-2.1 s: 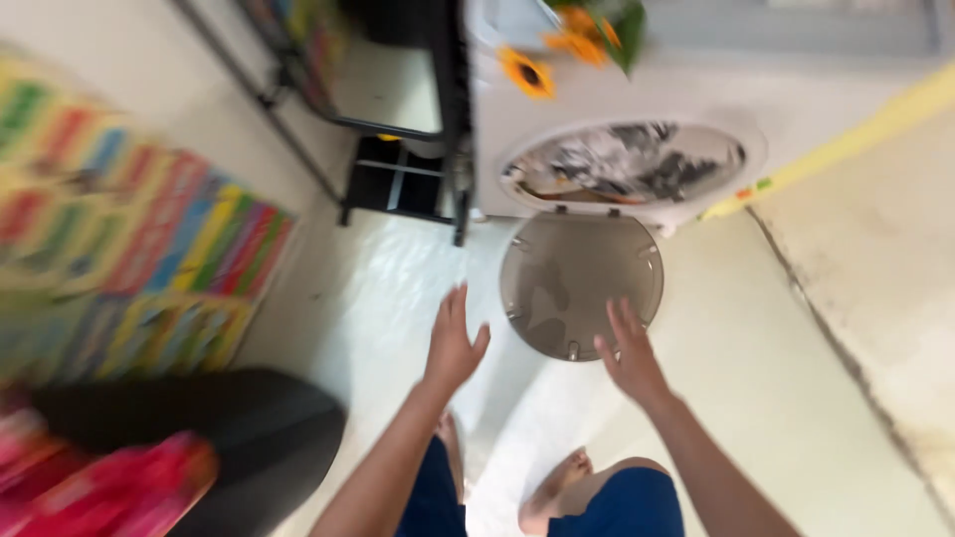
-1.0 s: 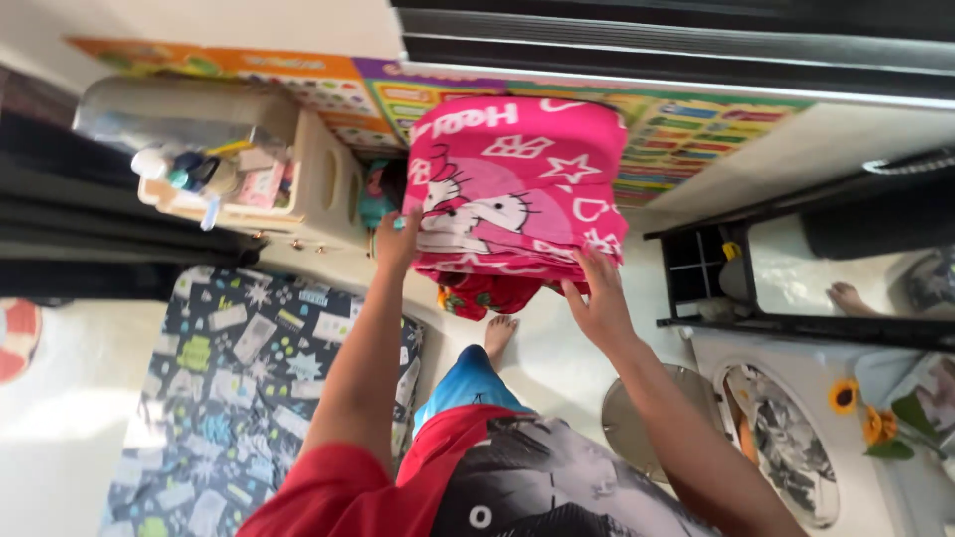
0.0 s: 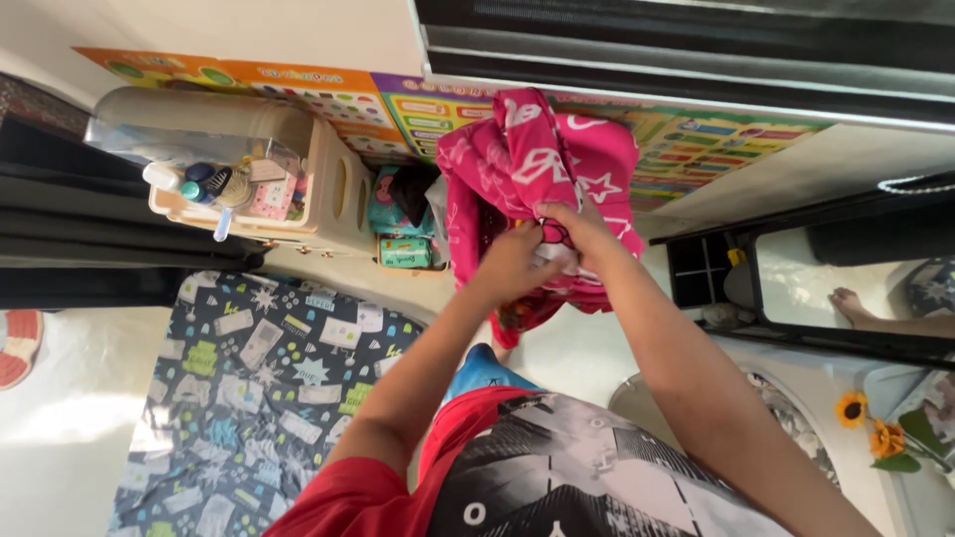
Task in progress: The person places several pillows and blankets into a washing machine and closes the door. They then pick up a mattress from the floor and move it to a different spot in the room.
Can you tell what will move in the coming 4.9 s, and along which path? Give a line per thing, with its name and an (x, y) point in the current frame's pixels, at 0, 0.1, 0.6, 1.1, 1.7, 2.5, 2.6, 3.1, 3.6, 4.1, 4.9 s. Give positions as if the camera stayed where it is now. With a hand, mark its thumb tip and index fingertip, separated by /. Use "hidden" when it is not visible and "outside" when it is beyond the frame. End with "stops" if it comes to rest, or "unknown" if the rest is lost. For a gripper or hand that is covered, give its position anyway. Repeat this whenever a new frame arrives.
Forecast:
pink Hello Kitty blanket: (540, 186) (542, 198) (550, 199) (569, 205) (627, 225) (791, 444) (791, 455) (749, 525) (761, 492) (721, 412) (734, 421)
left hand: (550, 252)/(534, 224) (508, 231)/(501, 222) (483, 220)/(482, 223) (528, 180)/(521, 156) (580, 199)/(581, 186) (786, 371)/(800, 392) (795, 402)/(805, 422) (764, 497)/(756, 510) (782, 484)/(765, 474) (699, 408)/(703, 404) (721, 399)/(739, 407)
right hand: (541, 205)/(551, 186) (539, 214)/(547, 195) (541, 217)/(540, 204) (542, 205)/(544, 185) (676, 216)/(679, 185) (903, 510)/(904, 493) (877, 516)/(880, 505) outside/(803, 535) (756, 491)/(757, 487) (700, 421)/(735, 425) (728, 400)/(743, 400)

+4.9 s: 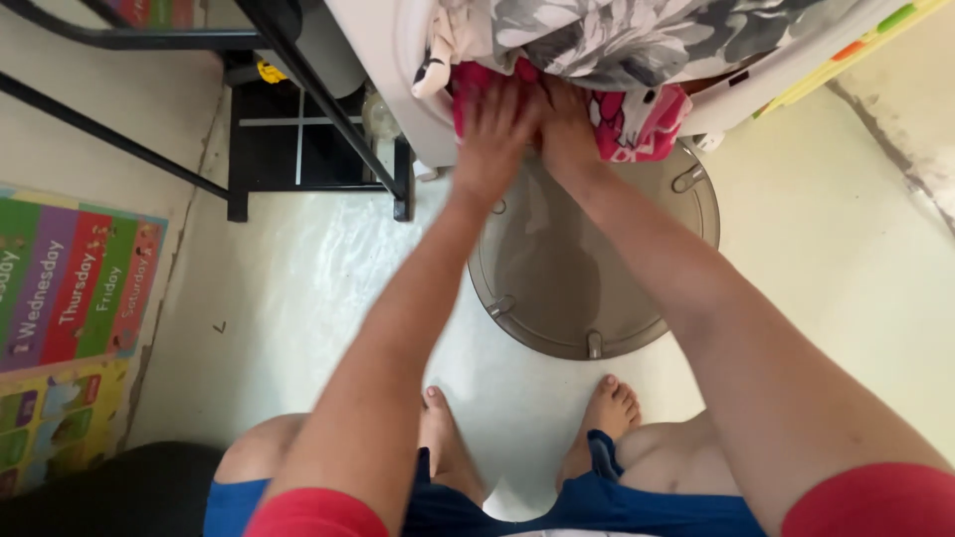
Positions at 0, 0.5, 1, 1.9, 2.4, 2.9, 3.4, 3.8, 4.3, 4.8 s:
pink Hello Kitty blanket: (575, 112) (554, 108) (542, 99) (524, 105) (553, 100) (552, 110) (560, 106) (553, 111) (547, 96) (528, 98)
left hand: (518, 136)/(533, 98) (500, 107)/(496, 98) (504, 136)/(510, 103) (517, 168)/(515, 130) (519, 127)/(522, 117) (529, 121)/(523, 94) (532, 135)/(538, 92) (554, 139)/(538, 121) (524, 133)/(521, 112) (505, 146)/(497, 136)
right hand: (530, 117)/(530, 83) (610, 134)/(610, 115) (590, 138)/(593, 117) (568, 148)/(570, 114) (589, 173)/(583, 122) (606, 144)/(605, 106) (594, 149)/(596, 103) (592, 135)/(581, 113) (578, 144)/(577, 111) (594, 110)/(588, 97)

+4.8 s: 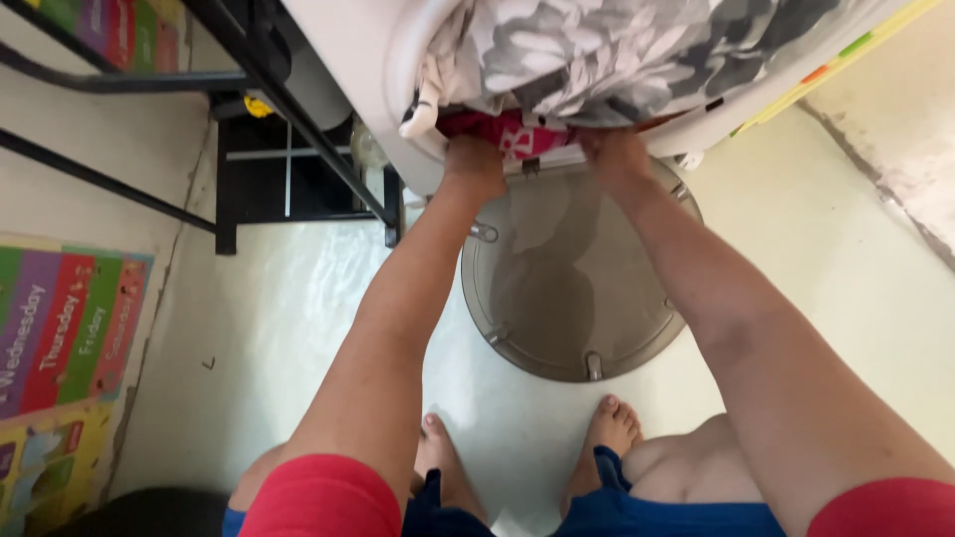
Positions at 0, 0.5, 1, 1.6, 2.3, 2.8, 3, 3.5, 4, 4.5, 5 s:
pink Hello Kitty blanket: (516, 137) (513, 147) (547, 181) stops
gray and white floral bedding: (612, 60) (612, 60) (668, 24) (698, 1) outside outside outside outside outside outside outside
left hand: (495, 183)/(486, 172) (489, 184)/(485, 158) (603, 21)/outside outside outside unknown
right hand: (582, 145)/(575, 132) (556, 181)/(560, 152) (595, 92)/outside (557, 84)/outside outside (574, 103)/(633, 37) (562, 88)/outside outside (584, 20)/outside outside (510, 3)/outside

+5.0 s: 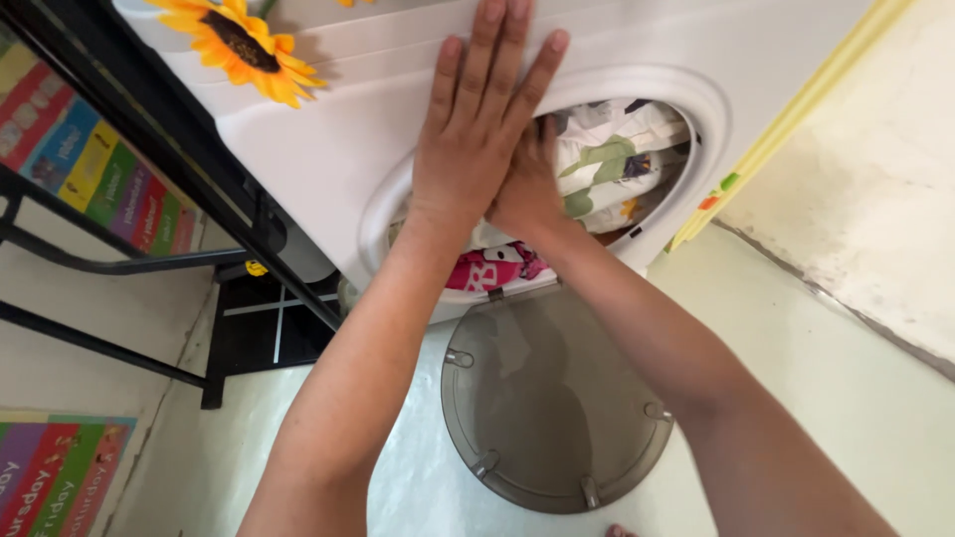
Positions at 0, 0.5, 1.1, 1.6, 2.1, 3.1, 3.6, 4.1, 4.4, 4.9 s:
gray and white floral bedding: (575, 127) (564, 133) (551, 135) stops
left hand: (513, 99)/(548, 30) (496, 104)/(553, 45) (504, 100)/(552, 39) (504, 102)/(551, 37) (481, 261)/(493, 188) unknown
right hand: (472, 174)/(492, 103) (549, 149)/(589, 90) (431, 186)/(427, 150) (460, 224)/(459, 165) (529, 297)/(515, 253) unknown

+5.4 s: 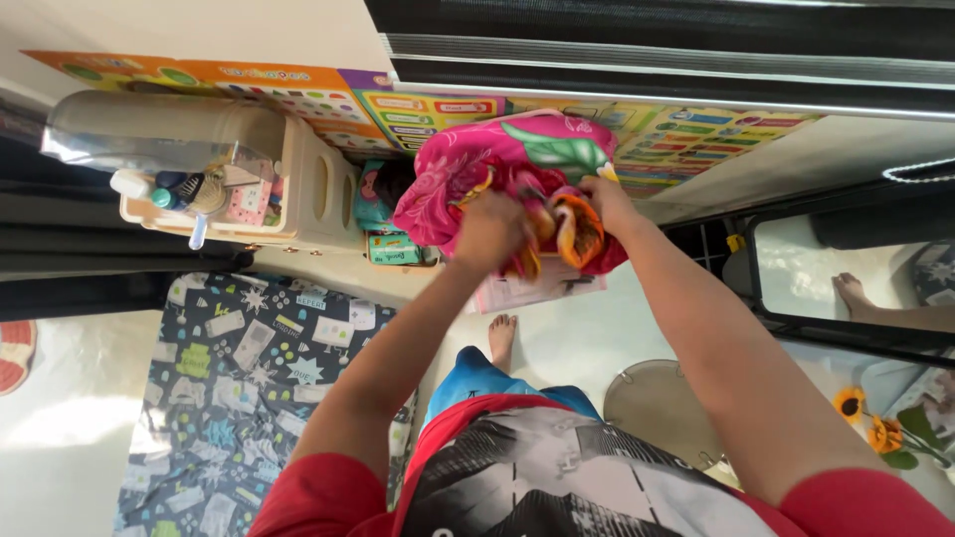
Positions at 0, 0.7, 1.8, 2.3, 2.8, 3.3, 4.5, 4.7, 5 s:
pink blanket with orange flowers: (515, 191) (525, 160) (530, 180) (678, 270) (732, 448) outside (752, 407) (752, 411) (757, 414)
left hand: (521, 229)/(516, 211) (516, 177)/(511, 171) (514, 191)/(515, 121) (646, 273)/(644, 226) (754, 427)/(753, 423) (776, 503)/(755, 498) (753, 400)/(770, 389) (766, 380)/(782, 367) (767, 376)/(768, 370)
right hand: (580, 198)/(577, 200) (546, 207)/(550, 150) (491, 259)/(511, 225) (668, 335)/(716, 322) (769, 507)/(825, 464) outside (764, 426)/(784, 436) (759, 427)/(771, 437) (715, 418)/(728, 423)

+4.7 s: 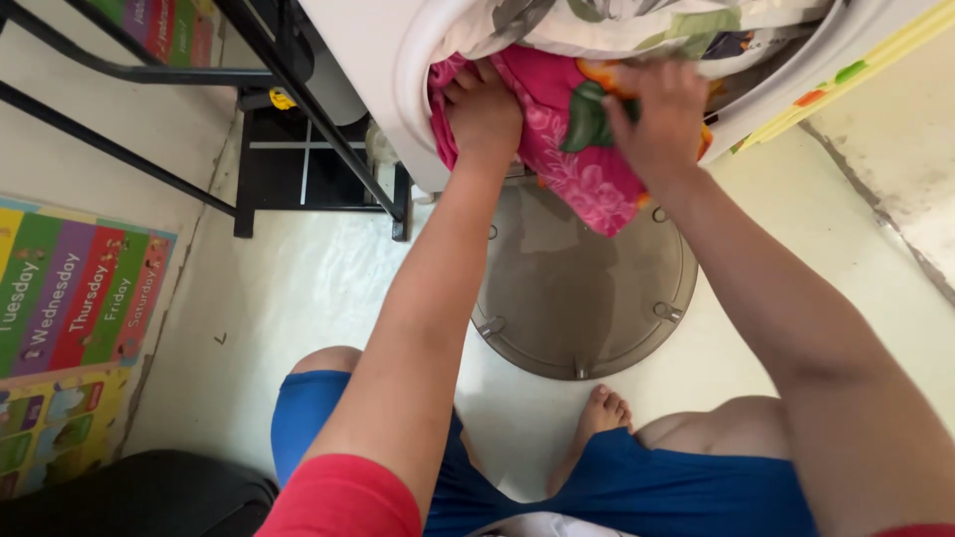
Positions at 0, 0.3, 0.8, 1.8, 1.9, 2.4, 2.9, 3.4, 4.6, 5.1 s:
pink blanket with orange flowers: (564, 127) (577, 114) (560, 107) (577, 119) (577, 120) (581, 117) (573, 111) (566, 109) (418, 86) hidden
round tinted washing machine door: (582, 276) (582, 276) (582, 276) (582, 276) (582, 276) (582, 276) (582, 276) (568, 283) (611, 76) (621, 50)
left hand: (504, 86)/(474, 49) (502, 81)/(494, 78) (503, 183)/(499, 167) (539, 109)/(556, 76) (541, 106)/(557, 76) (545, 124)/(564, 87) (521, 199)/(535, 182) (487, 223)/(468, 224) (426, 132)/(419, 127) (471, 153)/(425, 80)
right hand: (598, 118)/(625, 95) (575, 204)/(594, 175) (604, 121)/(622, 124) (640, 165)/(640, 139) (644, 155)/(643, 118) (576, 209)/(569, 182) (595, 140)/(612, 138) (592, 139)/(585, 114) (595, 40)/outside (599, 5)/outside

